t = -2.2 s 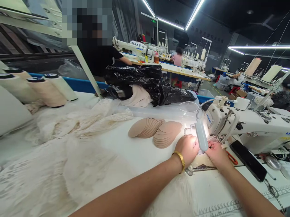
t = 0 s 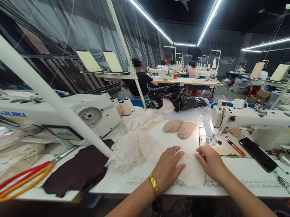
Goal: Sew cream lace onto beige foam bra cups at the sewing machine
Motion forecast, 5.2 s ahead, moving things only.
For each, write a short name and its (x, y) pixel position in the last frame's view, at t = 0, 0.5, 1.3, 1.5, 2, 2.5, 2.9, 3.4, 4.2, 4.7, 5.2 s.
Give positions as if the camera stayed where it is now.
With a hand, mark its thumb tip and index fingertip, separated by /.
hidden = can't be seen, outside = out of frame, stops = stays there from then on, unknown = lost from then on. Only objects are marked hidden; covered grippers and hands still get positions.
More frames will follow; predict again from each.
cream lace piece: (191, 169) (187, 168) (187, 154) (187, 154) (193, 159) (195, 163) (199, 147) (197, 139) (197, 135) (207, 144) (207, 142)
beige foam bra cup: hidden hidden (189, 128) (190, 129) (190, 148) (197, 151) (202, 146) (207, 145) (208, 145) (208, 142) (207, 141)
left hand: (180, 163)/(184, 155) (185, 168)/(187, 158) (191, 126)/(190, 126) (189, 123)/(190, 126) (184, 143)/(182, 146) (195, 156)/(196, 151) (197, 153)/(196, 155) (201, 148)/(201, 152) (206, 145)/(204, 147) (209, 142)/(207, 144) (206, 140)/(207, 142)
right hand: (198, 155)/(197, 157) (191, 159)/(189, 164) (201, 142)/(201, 148) (200, 143)/(201, 148) (206, 138)/(201, 147) (205, 155)/(204, 158) (210, 147)/(205, 151) (217, 150)/(208, 150) (216, 148)/(208, 147) stops

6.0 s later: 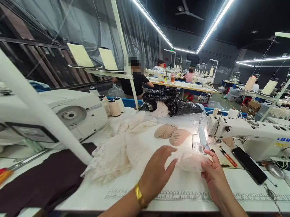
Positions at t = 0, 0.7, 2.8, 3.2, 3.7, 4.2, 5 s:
cream lace piece: (190, 162) (193, 184) (206, 176) (206, 177) (205, 175) (203, 170) (203, 162)
beige foam bra cup: (194, 162) (195, 184) (205, 160) (205, 160) (204, 158) (204, 156) (204, 151)
left hand: (179, 164)/(180, 160) (194, 177)/(199, 170) (197, 165)/(198, 171) (195, 165)/(197, 170) (194, 160)/(195, 164) (192, 158)/(195, 161) (194, 154)/(195, 157)
right hand: (202, 159)/(204, 151) (204, 175)/(207, 158) (211, 154)/(205, 157) stops

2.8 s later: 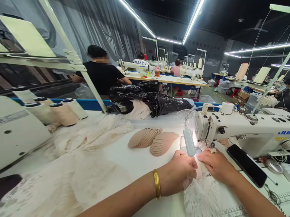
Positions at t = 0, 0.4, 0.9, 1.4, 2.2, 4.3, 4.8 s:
cream lace piece: (201, 192) (200, 193) (199, 190) (197, 184) (196, 172) (197, 157) (196, 158)
beige foam bra cup: (198, 169) (198, 169) (197, 167) (197, 165) (197, 158) (196, 161) (196, 162)
left hand: (188, 180)/(190, 187) (185, 179)/(189, 186) (185, 172)/(186, 178) (181, 170)/(185, 175) (184, 164)/(186, 166) unknown

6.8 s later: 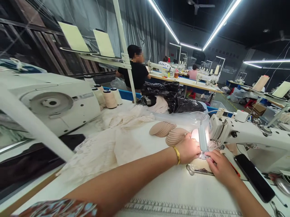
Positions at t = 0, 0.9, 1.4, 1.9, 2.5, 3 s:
cream lace piece: hidden (156, 193) outside (172, 185) (177, 184) (170, 199)
beige foam bra cup: hidden hidden hidden hidden (162, 129) (181, 164)
left hand: (197, 155)/(196, 154) (156, 166)/(150, 160) (167, 193)/(149, 186) (170, 158)/(167, 155) (159, 128)/(162, 133) (178, 171)/(179, 165)
right hand: (208, 158)/(203, 156) (184, 187)/(178, 186) (175, 198)/(176, 188) (186, 166)/(191, 170) (190, 161)/(192, 157) (187, 171)/(192, 160)

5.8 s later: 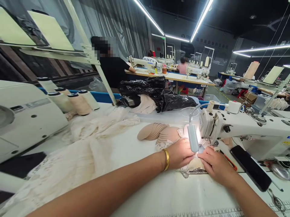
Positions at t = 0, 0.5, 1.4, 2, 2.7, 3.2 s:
cream lace piece: (169, 145) (171, 146) (184, 200) (182, 197) (191, 198) (194, 190)
beige foam bra cup: (195, 158) (194, 155) (186, 199) (186, 199) (195, 169) (197, 165)
left hand: (193, 156)/(192, 158) (191, 151)/(192, 152) (173, 173)/(183, 176) (179, 181)/(186, 176) (179, 181)/(188, 193) (176, 174)/(189, 184)
right hand: (204, 159)/(197, 160) (203, 159)/(199, 161) (197, 199)/(203, 171) (197, 199)/(204, 171) (201, 161)/(198, 168) (205, 160)/(199, 162)

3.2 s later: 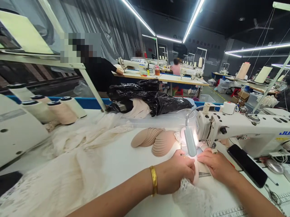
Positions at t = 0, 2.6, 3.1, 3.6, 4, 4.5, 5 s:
cream lace piece: (194, 194) (200, 167) (196, 155) (198, 163) (198, 161) stops
beige foam bra cup: (196, 168) (199, 157) (194, 165) (199, 169) (198, 165) stops
left hand: (175, 179)/(189, 189) (192, 161)/(189, 167) (185, 177)/(194, 173) (185, 168)/(188, 170) (182, 162)/(184, 167) (186, 162)/(187, 166) (188, 162)/(187, 167)
right hand: (203, 162)/(198, 165) (210, 154)/(204, 155) (202, 168)/(195, 164) unknown

